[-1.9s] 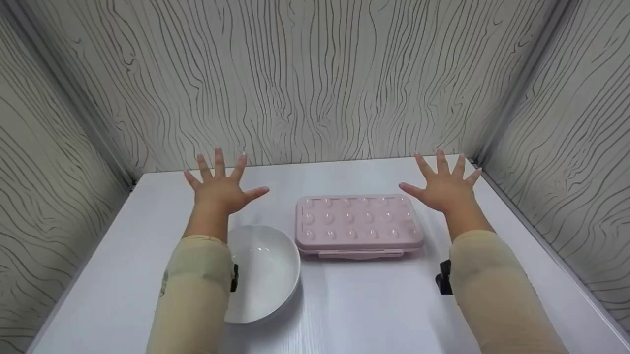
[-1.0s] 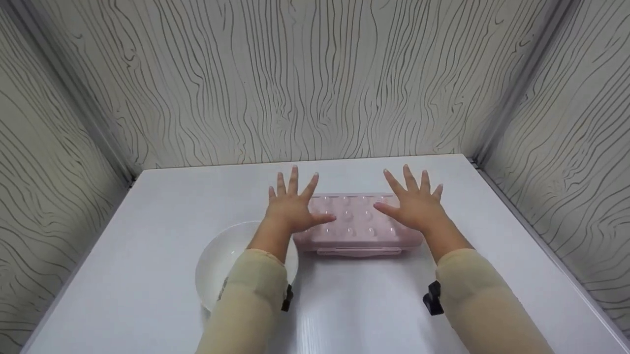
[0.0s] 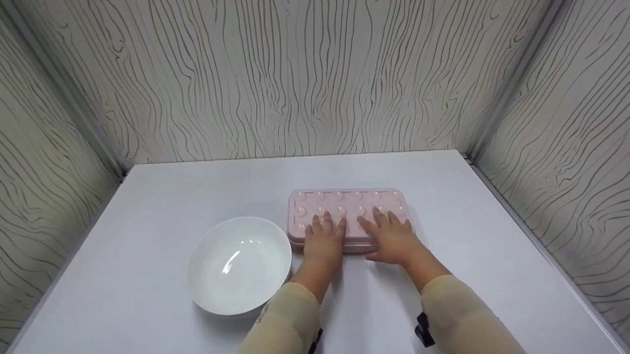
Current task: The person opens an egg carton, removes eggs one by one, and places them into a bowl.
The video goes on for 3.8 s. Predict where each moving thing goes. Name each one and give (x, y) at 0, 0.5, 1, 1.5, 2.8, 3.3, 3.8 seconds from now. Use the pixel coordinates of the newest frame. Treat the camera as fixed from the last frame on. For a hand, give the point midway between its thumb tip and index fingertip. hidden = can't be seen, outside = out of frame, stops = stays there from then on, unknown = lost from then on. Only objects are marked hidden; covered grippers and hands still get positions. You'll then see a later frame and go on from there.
right hand: (369, 245) (376, 239) (384, 239) stops

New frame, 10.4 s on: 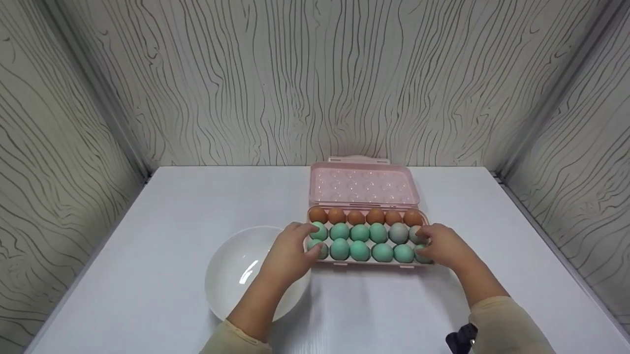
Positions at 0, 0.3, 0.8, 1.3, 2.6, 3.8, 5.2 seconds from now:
green egg: (421, 255) (420, 253) (420, 253) (421, 250) (400, 205) (353, 225) (278, 212)
left hand: (329, 245) (330, 245) (328, 246) (326, 243) (346, 223) (368, 229) (291, 222)
right hand: (422, 252) (422, 259) (422, 261) (425, 258) (405, 209) (362, 228) (380, 226)

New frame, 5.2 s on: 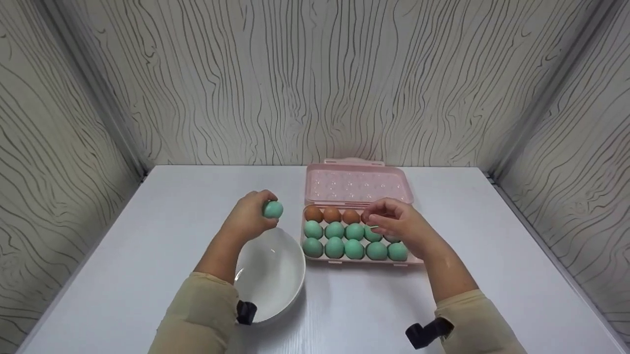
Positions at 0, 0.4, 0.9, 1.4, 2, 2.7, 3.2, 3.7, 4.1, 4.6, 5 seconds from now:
green egg: (273, 209) (269, 232) (267, 250) (266, 257) (253, 274) (256, 286) stops
left hand: (286, 221) (281, 245) (276, 263) (273, 268) (268, 270) (277, 255) (286, 233) (294, 219) stops
right hand: (374, 224) (378, 225) (381, 225) (383, 225) (387, 226) (393, 221) (405, 219) (409, 231) (398, 251) (397, 259) (398, 256)

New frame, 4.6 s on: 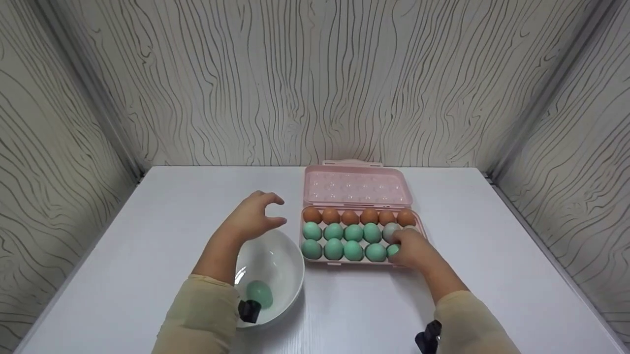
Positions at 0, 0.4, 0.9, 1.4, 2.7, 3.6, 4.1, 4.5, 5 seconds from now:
green egg: (394, 252) (394, 252) (395, 230) (374, 214) (330, 215) (298, 218) (282, 236) (278, 249) (277, 260)
left hand: (293, 220) (295, 219) (298, 219) (310, 218) (344, 225) (312, 228) (293, 248) (287, 259) (280, 268)
right hand: (397, 261) (397, 257) (399, 234) (379, 220) (340, 219) (348, 218) (364, 214) (368, 216) (368, 218)

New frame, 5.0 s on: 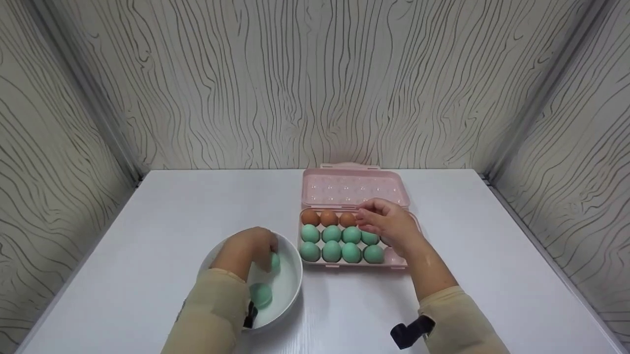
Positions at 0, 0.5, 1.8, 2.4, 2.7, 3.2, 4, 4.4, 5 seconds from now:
green egg: (275, 263) (269, 268) (248, 275) stops
green egg: (373, 255) (373, 255) (373, 255) (373, 255) (373, 255) (373, 255) (370, 253) (374, 247) (374, 230)
left hand: (278, 271) (272, 272) (281, 242) (296, 229) (298, 231) (302, 233) stops
right hand: (365, 220) (364, 221) (371, 217) (384, 226) (384, 234) (375, 257) (377, 260) (376, 255) (377, 234)

